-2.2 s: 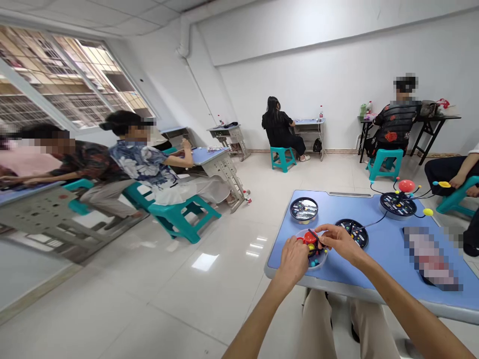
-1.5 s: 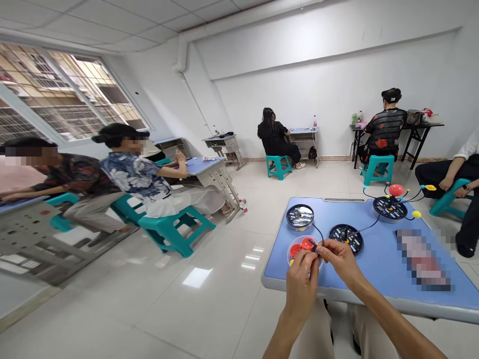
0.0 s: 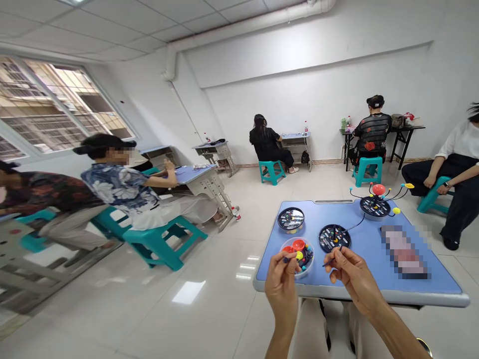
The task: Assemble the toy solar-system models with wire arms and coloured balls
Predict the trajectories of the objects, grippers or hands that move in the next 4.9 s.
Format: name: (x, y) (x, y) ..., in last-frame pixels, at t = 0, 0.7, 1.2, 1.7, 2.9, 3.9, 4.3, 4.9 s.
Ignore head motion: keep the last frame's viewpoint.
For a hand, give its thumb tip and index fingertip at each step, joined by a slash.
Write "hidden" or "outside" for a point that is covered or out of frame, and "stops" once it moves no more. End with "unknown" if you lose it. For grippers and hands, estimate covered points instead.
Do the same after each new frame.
curved black wire arm: (329, 263) (328, 263) (347, 260) (348, 261) (352, 262) (350, 259) (351, 259) (366, 252)
straight dark connector rod: (289, 259) (301, 269) (310, 271) (309, 270) (315, 266) (315, 264) (319, 263) (336, 251)
left hand: (297, 259)/(299, 256) (302, 268)/(304, 266) (310, 269)/(309, 265) (311, 268)/(310, 270) (317, 265)/(312, 265) (318, 263)/(314, 264) (324, 261)/(323, 263) (335, 246)/(332, 242)
right hand: (335, 250)/(330, 257) (330, 260)/(329, 262) (337, 265)/(334, 268) (336, 266)/(333, 270) (340, 264)/(337, 267) (339, 261)/(334, 265) (337, 261)/(335, 263) (356, 251)/(352, 254)

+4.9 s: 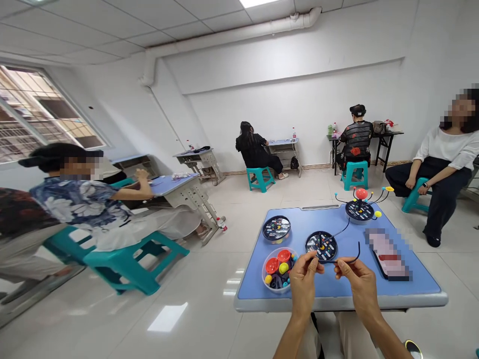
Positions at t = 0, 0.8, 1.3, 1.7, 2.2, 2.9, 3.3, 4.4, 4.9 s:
curved black wire arm: (350, 261) (351, 243) (347, 246) (345, 246) (346, 249) (345, 245) (344, 250) (344, 260) (344, 260)
straight dark connector rod: (320, 262) (321, 236) (323, 236) (323, 236) (323, 237) (326, 236) (326, 242) (328, 252) (328, 252)
left hand: (318, 257)/(316, 253) (317, 234)/(320, 227) (319, 234)/(323, 232) (318, 234)/(323, 232) (318, 235)/(324, 233) (320, 234)/(324, 231) (319, 242)/(324, 240) (286, 252)/(289, 254) (270, 263)/(276, 263)
right hand: (339, 261)/(337, 264) (336, 239)/(337, 242) (335, 244)/(334, 244) (335, 242)/(333, 245) (335, 244)/(330, 244) (333, 241)/(331, 242) (334, 245)/(331, 246) (352, 252)/(351, 243) (308, 259)/(302, 261)

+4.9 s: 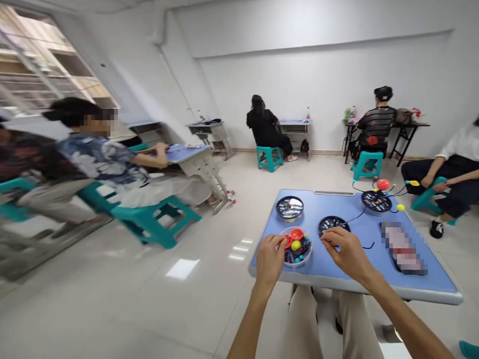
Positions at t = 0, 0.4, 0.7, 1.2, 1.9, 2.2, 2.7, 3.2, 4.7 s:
curved black wire arm: hidden hidden (300, 238) (290, 237) (299, 229) (304, 228) (302, 249) (304, 243) (317, 252)
straight dark connector rod: hidden hidden hidden hidden hidden (281, 239) (292, 237) (299, 243) (296, 255)
left hand: (285, 239)/(289, 240) (278, 248)/(283, 248) (280, 248)/(286, 248) (287, 238)/(292, 244) (287, 245)/(291, 251) (284, 232)/(288, 233) (296, 233)/(300, 235) (297, 248)/(300, 235) (297, 254)/(289, 240)
right hand: (325, 240)/(318, 242) (307, 246)/(304, 253) (307, 239)/(305, 245) (294, 244)/(293, 248) (300, 236)/(299, 239) (305, 232)/(303, 230) (299, 239)/(298, 247) (306, 241)/(309, 251) (326, 257)/(322, 259)

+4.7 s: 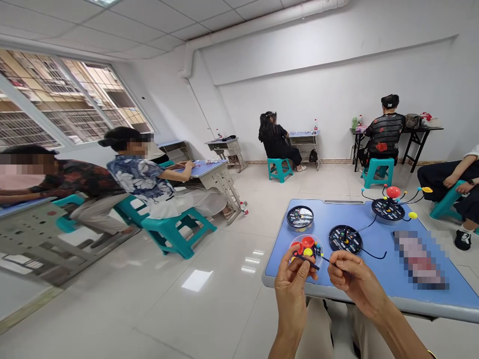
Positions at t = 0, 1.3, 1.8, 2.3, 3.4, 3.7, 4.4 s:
curved black wire arm: (326, 259) (356, 252) (352, 254) (347, 259) (362, 264) (361, 265) (358, 263)
straight dark connector rod: (307, 261) (342, 269) (342, 270) (320, 258) (326, 263) stops
left hand: (308, 260)/(299, 247) (340, 256)/(338, 255) (342, 257)/(339, 258) (310, 253)/(311, 250) (319, 264)/(319, 257) (318, 266)/(318, 256) (321, 266)/(322, 260)
right hand: (335, 264)/(332, 265) (351, 253)/(345, 255) (344, 256)/(340, 257) (352, 259)/(348, 262) (355, 266)/(349, 268) (354, 266)/(349, 272) (353, 263)/(349, 274)

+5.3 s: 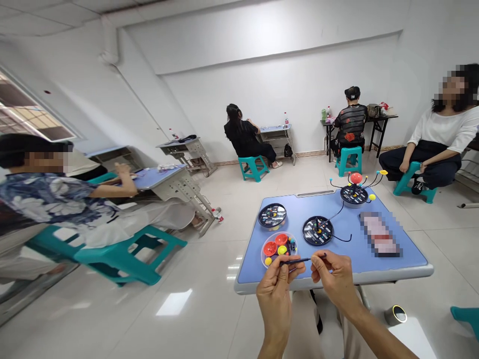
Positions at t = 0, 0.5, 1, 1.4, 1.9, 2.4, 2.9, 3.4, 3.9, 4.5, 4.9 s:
curved black wire arm: (320, 256) (331, 222) (324, 192) (315, 193) (310, 198) (307, 205) (308, 208) stops
straight dark connector rod: (295, 261) (309, 237) (314, 212) (314, 212) (313, 214) (312, 218) (314, 222) stops
curved black wire arm: hidden hidden hidden hidden hidden hidden hidden hidden hidden (296, 240) (316, 240)
left hand: (289, 261)/(291, 258) (305, 241)/(305, 233) (315, 217)/(315, 213) (314, 221)/(310, 210) (315, 219)/(317, 214) (315, 225)/(316, 226) (316, 228)/(317, 227) (304, 242)/(306, 238) (274, 261)/(280, 257) (284, 249)/(291, 253) (286, 247)/(288, 248)
right hand: (314, 253)/(312, 266) (323, 226)/(324, 233) (316, 200)/(320, 204) (310, 200)/(313, 200) (309, 207)/(310, 207) (309, 214)/(307, 215) (310, 215)/(311, 220) (302, 221)/(301, 226) (287, 246)/(286, 252) (299, 240)/(301, 238) (317, 247)/(312, 243)

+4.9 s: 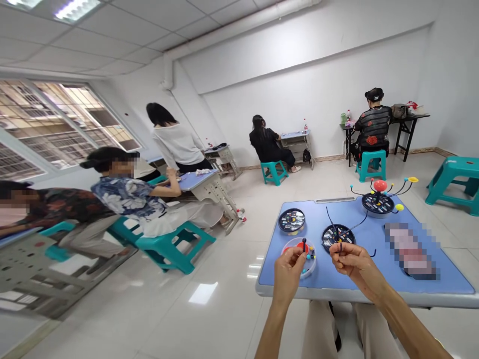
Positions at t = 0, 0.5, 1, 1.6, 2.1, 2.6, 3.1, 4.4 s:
curved black wire arm: (336, 250) (328, 251) (325, 257) (327, 262) (327, 266) (331, 265) (327, 269) (337, 259)
straight dark connector rod: (304, 246) (303, 256) (293, 259) (293, 266) (292, 268) (299, 266) (297, 271) (311, 265)
left hand: (305, 253)/(307, 255) (307, 262)/(310, 265) (297, 261)/(297, 255) (300, 266)/(297, 260) (285, 266)/(286, 255) (293, 269)/(296, 266) (294, 270)/(298, 270) (300, 269)/(303, 265)
right hand: (338, 257)/(332, 252) (334, 250)/(327, 252) (329, 254)/(323, 257) (328, 260)/(323, 264) (326, 262)/(322, 269) (331, 261)/(327, 266) (329, 266)/(323, 272) (338, 254)/(332, 261)

